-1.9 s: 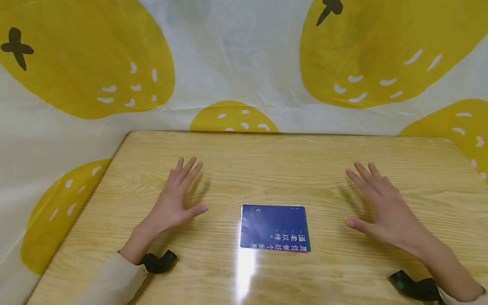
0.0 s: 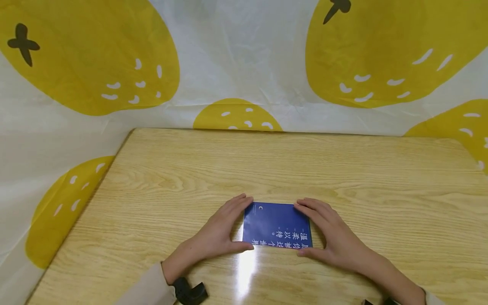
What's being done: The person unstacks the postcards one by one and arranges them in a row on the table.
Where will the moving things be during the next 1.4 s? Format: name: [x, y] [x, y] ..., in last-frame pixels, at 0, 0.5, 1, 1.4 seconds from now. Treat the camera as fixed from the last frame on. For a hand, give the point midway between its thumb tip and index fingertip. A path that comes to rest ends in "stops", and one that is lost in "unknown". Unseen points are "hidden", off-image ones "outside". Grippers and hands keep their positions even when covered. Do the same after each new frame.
blue postcard: [277, 225] [277, 224] [276, 217] [274, 211]
left hand: [258, 224] [258, 224] [256, 219] [252, 212]
right hand: [301, 230] [303, 228] [305, 223] [304, 218]

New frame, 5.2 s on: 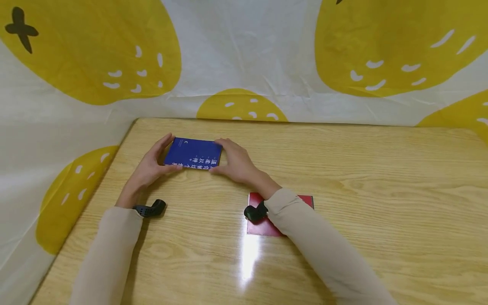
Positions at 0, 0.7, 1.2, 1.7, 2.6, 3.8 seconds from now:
left hand: [179, 151] [182, 152] [182, 152] [182, 152] [182, 151] [191, 140]

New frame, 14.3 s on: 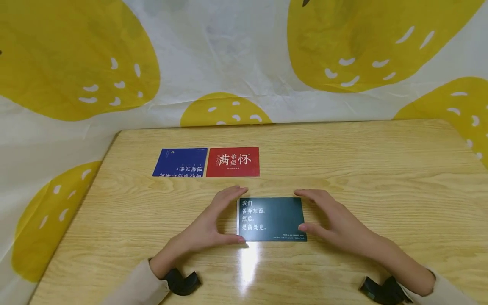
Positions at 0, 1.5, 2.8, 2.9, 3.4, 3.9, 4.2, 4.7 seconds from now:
dark green postcard: [272, 219] [272, 220] [273, 218] [273, 218] [275, 215] [283, 201] [289, 185] [294, 167]
left hand: [250, 217] [254, 222] [252, 222] [252, 222] [253, 218] [258, 203] [264, 187] [273, 169]
right hand: [302, 210] [300, 221] [301, 222] [302, 222] [305, 219] [316, 204] [322, 190] [327, 171]

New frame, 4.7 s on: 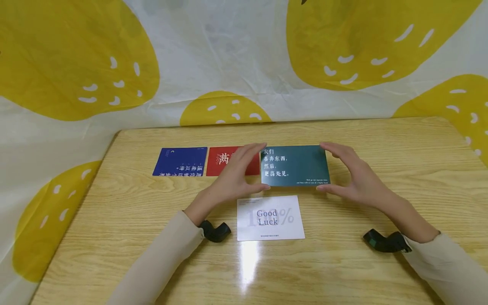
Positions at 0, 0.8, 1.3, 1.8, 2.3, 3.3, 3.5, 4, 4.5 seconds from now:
left hand: [273, 167] [273, 157] stops
right hand: [327, 169] [318, 157] [315, 158] stops

